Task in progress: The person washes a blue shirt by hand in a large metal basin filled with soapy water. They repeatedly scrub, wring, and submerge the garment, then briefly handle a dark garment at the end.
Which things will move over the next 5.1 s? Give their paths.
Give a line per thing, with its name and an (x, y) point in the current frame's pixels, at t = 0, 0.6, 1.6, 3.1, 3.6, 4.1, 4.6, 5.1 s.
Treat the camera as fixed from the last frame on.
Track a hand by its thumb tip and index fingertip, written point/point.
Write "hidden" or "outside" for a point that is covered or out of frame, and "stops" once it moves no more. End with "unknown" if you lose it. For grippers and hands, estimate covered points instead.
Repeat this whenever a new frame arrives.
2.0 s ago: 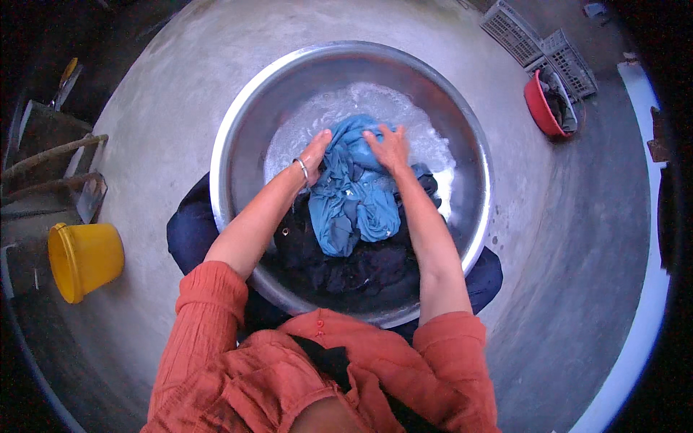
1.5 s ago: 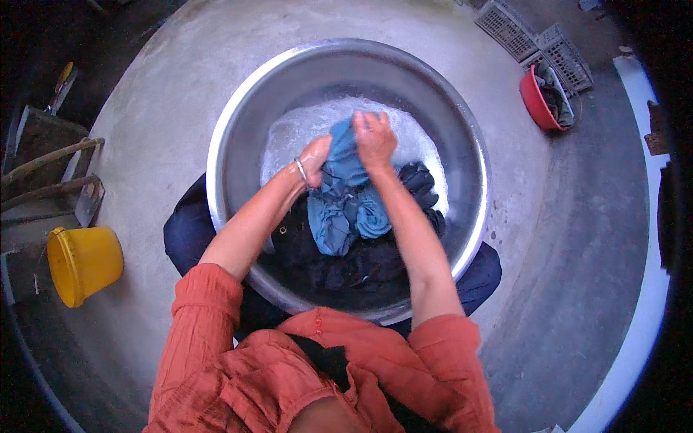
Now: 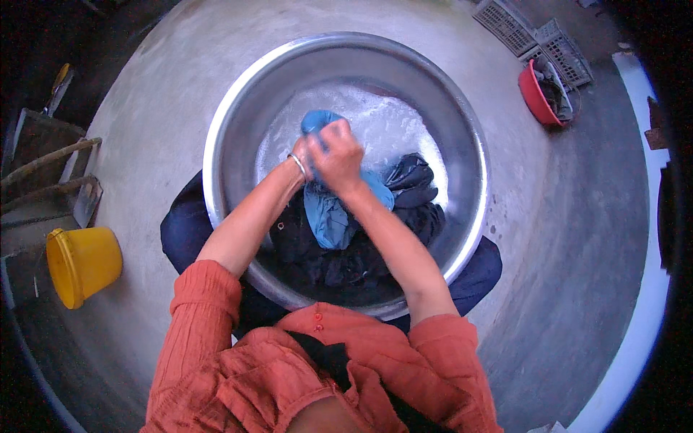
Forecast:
blue shirt: (336, 195) (341, 175) (348, 187) (354, 188) (343, 203) (355, 175) (342, 200) (338, 199)
left hand: (319, 123)/(330, 133) (328, 138)/(318, 139) (335, 144)/(321, 143) (336, 121)/(345, 130) (308, 116)/(323, 135) (321, 126)/(324, 136) (324, 116)/(332, 131) (309, 113)/(327, 129)
right hand: (313, 139)/(323, 137) (339, 156)/(346, 148) (352, 141)/(363, 124) (369, 112)/(380, 107) (292, 159)/(294, 146) (377, 117)/(393, 107) (326, 120)/(332, 126) (307, 142)/(315, 135)

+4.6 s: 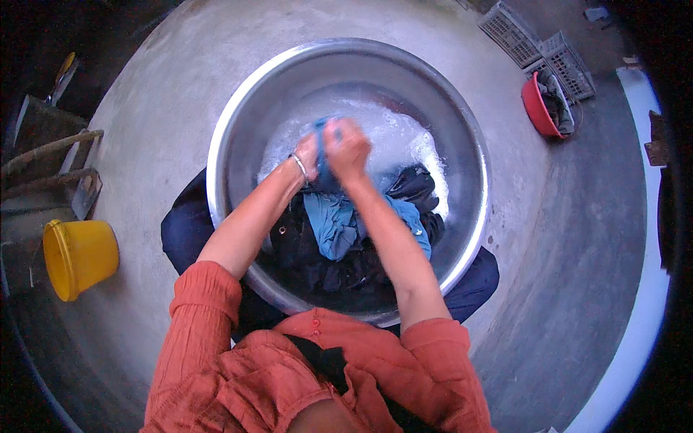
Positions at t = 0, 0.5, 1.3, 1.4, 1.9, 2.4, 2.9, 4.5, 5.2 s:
blue shirt: (341, 206) (337, 205) (337, 201) (344, 213) (345, 204) (346, 177) (349, 175) (341, 209) (345, 195)
left hand: (325, 121)/(332, 136) (310, 117)/(328, 134) (311, 116)/(332, 135) (305, 117)/(322, 135) (344, 161)/(344, 132) (312, 126)/(327, 111) (312, 166)/(307, 164) (325, 121)/(335, 139) (308, 117)/(323, 136)
right hand: (328, 125)/(333, 131) (307, 146)/(316, 139) (320, 140)/(327, 132) (293, 158)/(304, 151) (338, 148)/(342, 140) (387, 207)/(378, 196) (361, 139)/(379, 125) (318, 141)/(327, 138) (288, 167)/(303, 160)

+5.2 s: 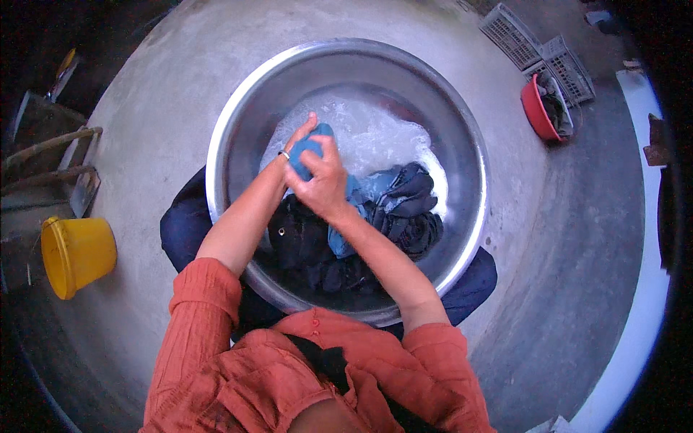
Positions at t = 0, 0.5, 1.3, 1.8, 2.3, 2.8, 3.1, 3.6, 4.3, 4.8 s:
blue shirt: (346, 195) (348, 178) (369, 194) (360, 195) (351, 183) (339, 220) (355, 180) (337, 218) (338, 219) (352, 186)
left hand: (311, 116)/(326, 136) (321, 122)/(339, 132) (389, 158)/(401, 178) (355, 162)/(365, 164) (310, 146)/(305, 141) (322, 134)/(333, 149) (319, 125)/(333, 134) (325, 127)/(337, 142) (312, 128)/(325, 144) (317, 128)/(335, 142)
right hand: (291, 166)/(306, 159) (369, 127)/(389, 120) (413, 133)/(416, 147) (400, 110)/(416, 91) (392, 126)/(400, 122) (308, 157)/(320, 154) (384, 122)/(396, 122) (309, 150)/(319, 150) (299, 170)/(308, 164) (373, 132)/(387, 124)

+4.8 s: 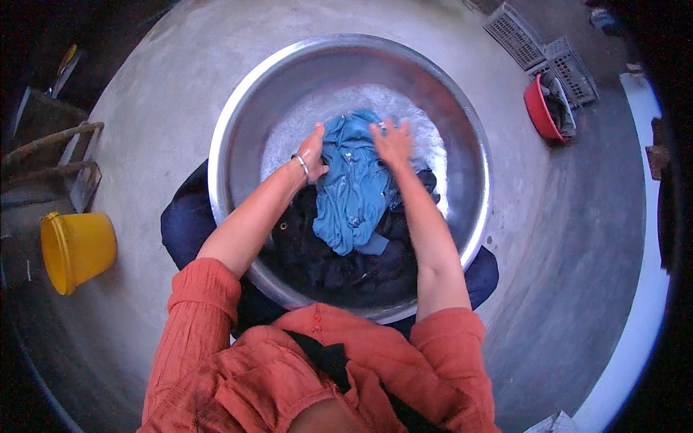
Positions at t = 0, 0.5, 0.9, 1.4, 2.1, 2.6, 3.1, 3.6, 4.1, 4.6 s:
blue shirt: (353, 182) (346, 198) (350, 186) (352, 190) (342, 196) (342, 185) (342, 200) (385, 173) (344, 170) (339, 170)
left hand: (319, 124)/(337, 137) (341, 130)/(351, 144) (318, 120)/(336, 134) (337, 130)/(351, 141) (333, 128)/(343, 138) (323, 159)/(325, 128) (322, 181)/(354, 159) (352, 178)/(369, 155) (327, 147)/(315, 134) (316, 142)/(299, 118)
right hand: (375, 128)/(389, 120) (339, 124)/(348, 126) (350, 136)/(358, 129) (372, 115)/(379, 116) (338, 127)/(347, 126) (356, 176)/(369, 163) (355, 201)/(362, 183) (445, 133)/(467, 122) (385, 170)/(387, 157) (357, 128)/(371, 114)

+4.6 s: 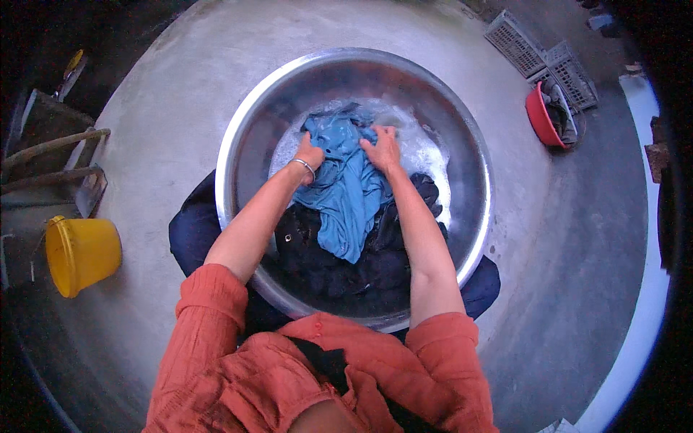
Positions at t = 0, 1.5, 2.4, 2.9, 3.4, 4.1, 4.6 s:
blue shirt: (344, 182) (343, 211) (344, 202) (341, 209) (353, 181) (351, 187) (338, 210)
left hand: (321, 155)/(304, 130) (321, 131)/(334, 145) (333, 132)/(344, 142) (316, 123)/(334, 139) (329, 128)/(341, 138) (335, 132)/(347, 140) (310, 122)/(324, 138)
right hand: (361, 141)/(375, 126) (303, 161)/(311, 160) (341, 134)/(349, 136) (321, 152)/(327, 145) (388, 129)/(405, 124) (367, 126)/(378, 122) (305, 162)/(316, 159)

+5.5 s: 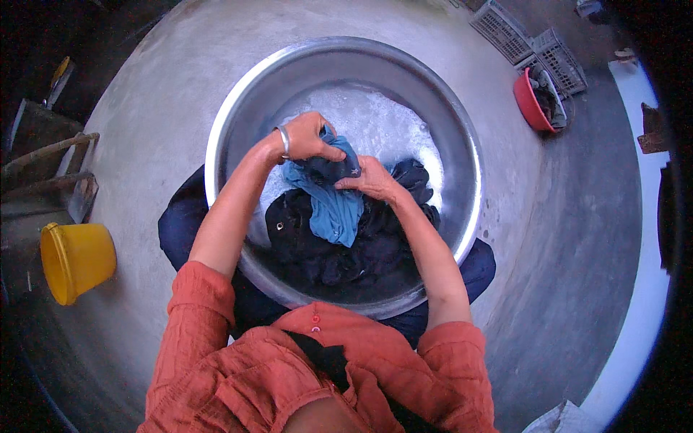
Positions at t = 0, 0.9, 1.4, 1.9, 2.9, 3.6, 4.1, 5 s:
blue shirt: (330, 189) (345, 156) (344, 209) (341, 196) (348, 192) (352, 196) (338, 217) (341, 214)
left hand: (340, 160)/(326, 152) (307, 143)/(309, 132) (323, 176)/(310, 171) (315, 135)/(306, 133) (322, 127)/(302, 122) (320, 121)/(323, 131) (308, 126)/(324, 139) (324, 127)/(332, 138)
right hand: (340, 184)/(340, 164) (348, 210)/(335, 184) (370, 226)/(358, 209) (372, 120)/(374, 113) (379, 120)/(387, 120) (371, 120)/(380, 118) (294, 144)/(299, 144) (329, 123)/(332, 125)

